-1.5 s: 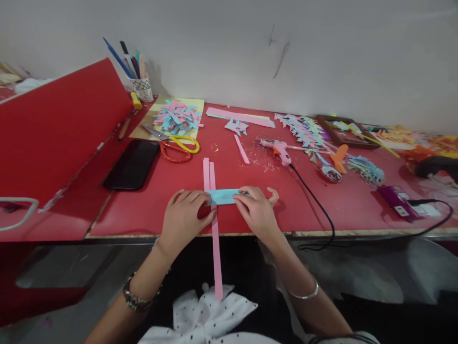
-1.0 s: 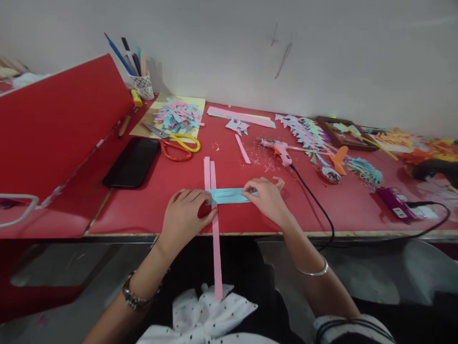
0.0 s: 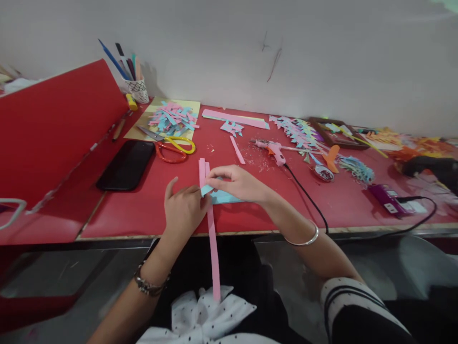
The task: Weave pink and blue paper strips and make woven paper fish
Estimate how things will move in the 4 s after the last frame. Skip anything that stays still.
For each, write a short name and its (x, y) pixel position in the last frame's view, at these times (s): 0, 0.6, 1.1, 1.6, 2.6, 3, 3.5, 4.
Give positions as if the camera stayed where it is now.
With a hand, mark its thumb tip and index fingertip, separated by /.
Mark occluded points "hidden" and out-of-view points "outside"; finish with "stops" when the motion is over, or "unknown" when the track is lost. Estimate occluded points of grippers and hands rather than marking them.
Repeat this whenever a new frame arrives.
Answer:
woven bunch of blue and pink paper strips: (217, 196) (218, 196) (215, 196) (206, 193) (208, 194) (208, 194) (212, 193) (219, 195)
long pink paper strip: (213, 229) (212, 229) (211, 178) (207, 178) stops
left hand: (206, 192)/(201, 203) (201, 191)/(197, 205) (200, 191)/(196, 206) (199, 192)/(197, 205) (200, 191)/(196, 205) (200, 192)/(199, 203) (203, 205)/(206, 199) (205, 209)/(209, 201)
right hand: (209, 181)/(207, 188) (222, 235)/(212, 239) (212, 181)/(214, 183) (208, 205)/(207, 203) (207, 206)/(207, 201) (207, 206)/(208, 200) (210, 204)/(208, 200) (239, 187)/(238, 184)

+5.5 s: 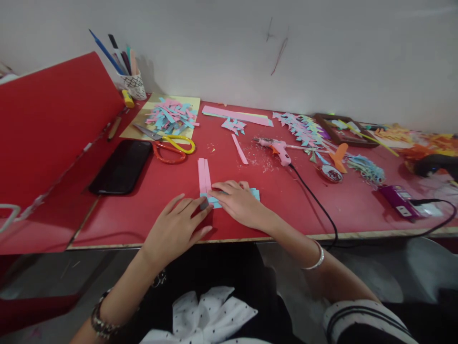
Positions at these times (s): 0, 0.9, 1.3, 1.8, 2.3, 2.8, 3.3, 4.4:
woven bunch of blue and pink paper strips: (212, 199) (217, 198) (218, 198) (218, 198) (219, 198) (222, 197) (223, 199) (220, 196)
left hand: (208, 223)/(211, 209) (208, 217)/(212, 209) (207, 216)/(212, 208) (207, 215)/(213, 208) (207, 215)/(213, 208) (206, 215)/(213, 209) (206, 214)/(212, 207) (212, 212)/(212, 207)
right hand: (220, 199)/(206, 196) (227, 198)/(227, 194) (229, 198)/(231, 199) (230, 193)/(231, 193) (242, 194)/(241, 200) (218, 184)/(224, 192) (231, 192)/(239, 196) (230, 190)/(227, 190)

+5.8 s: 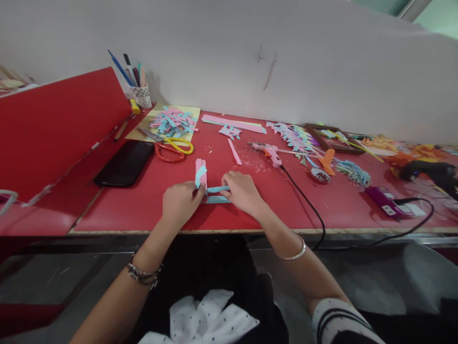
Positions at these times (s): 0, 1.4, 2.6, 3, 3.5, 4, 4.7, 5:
right hand: (221, 191)/(222, 189) (219, 189)/(225, 193) (202, 176)/(204, 182) (229, 197)/(223, 194) (211, 180)/(204, 183) (223, 201)/(219, 199) (212, 197)/(210, 197) (220, 202)/(217, 200)

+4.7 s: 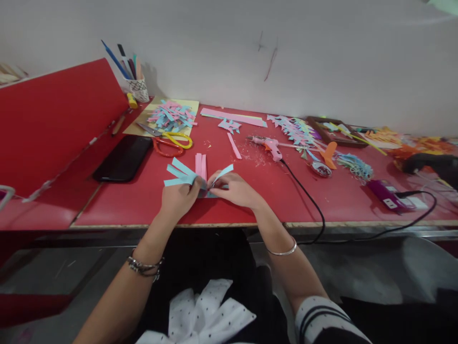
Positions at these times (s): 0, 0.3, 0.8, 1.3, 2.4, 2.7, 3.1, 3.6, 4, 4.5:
woven bunch of blue and pink paper strips: (204, 184) (204, 186) (203, 183) (208, 186) (217, 189) (219, 188) (215, 190) (214, 187) (215, 186) (214, 190)
left hand: (196, 179)/(193, 188) (193, 181)/(194, 185) (195, 179)/(197, 186) (196, 178)/(200, 189) (199, 178)/(203, 191) (203, 189)/(203, 190) (202, 190)/(201, 189) (207, 193)/(200, 194) (199, 184)/(197, 193) (197, 180)/(193, 190)
right hand: (212, 191)/(209, 191) (220, 196)/(216, 195) (210, 192)/(202, 179) (238, 186)/(234, 167) (232, 200)/(228, 196) (244, 189)/(248, 178) (233, 194)/(227, 185) (227, 176)/(222, 183) (229, 189)/(225, 177) (238, 198)/(233, 197)

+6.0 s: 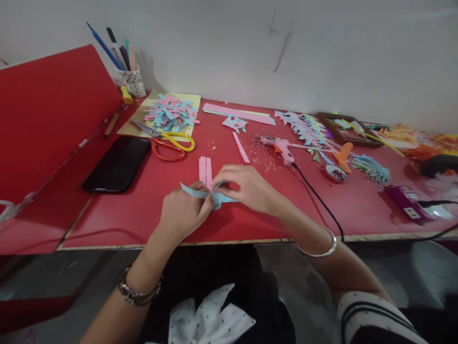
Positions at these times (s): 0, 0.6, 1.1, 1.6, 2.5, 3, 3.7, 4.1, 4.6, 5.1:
woven bunch of blue and pink paper strips: (213, 196) (214, 191) (215, 192) (214, 191) (216, 192) (209, 186) stops
left hand: (211, 194)/(204, 200) (208, 191)/(201, 201) (207, 192)/(199, 202) (207, 192)/(199, 202) (207, 192)/(200, 202) (212, 193)/(201, 203) (204, 188)/(198, 202) (202, 189)/(198, 201) stops
right hand: (216, 190)/(213, 194) (236, 186)/(230, 176) (245, 199)/(236, 199) (239, 201)/(238, 206) (241, 191)/(233, 189) (214, 185)/(211, 188) (228, 202)/(225, 203) (240, 193)/(237, 200) (246, 157)/(245, 152) (243, 161)/(240, 154)

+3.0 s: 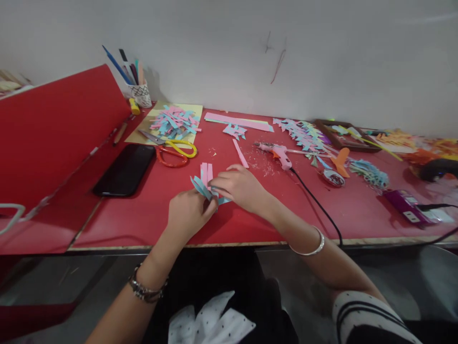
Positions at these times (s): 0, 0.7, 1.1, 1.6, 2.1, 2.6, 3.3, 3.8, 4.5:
folded pink paper strip: (240, 154) (240, 154) (240, 154) (240, 153) (237, 153) (234, 150) (235, 149) (230, 217) (223, 229)
left hand: (213, 197)/(202, 206) (205, 192)/(199, 206) (203, 193)/(199, 205) (203, 193)/(200, 205) (202, 194)/(198, 205) (203, 194)/(199, 204) (203, 194)/(199, 204) (204, 193)/(199, 205) (213, 204)/(208, 204)
right hand: (214, 189)/(212, 192) (228, 206)/(225, 207) (239, 197)/(236, 203) (246, 163)/(245, 157) (243, 166)/(240, 159) (240, 156)/(243, 164) (235, 161)/(237, 161) (224, 211)/(219, 214) (224, 220)/(216, 217)

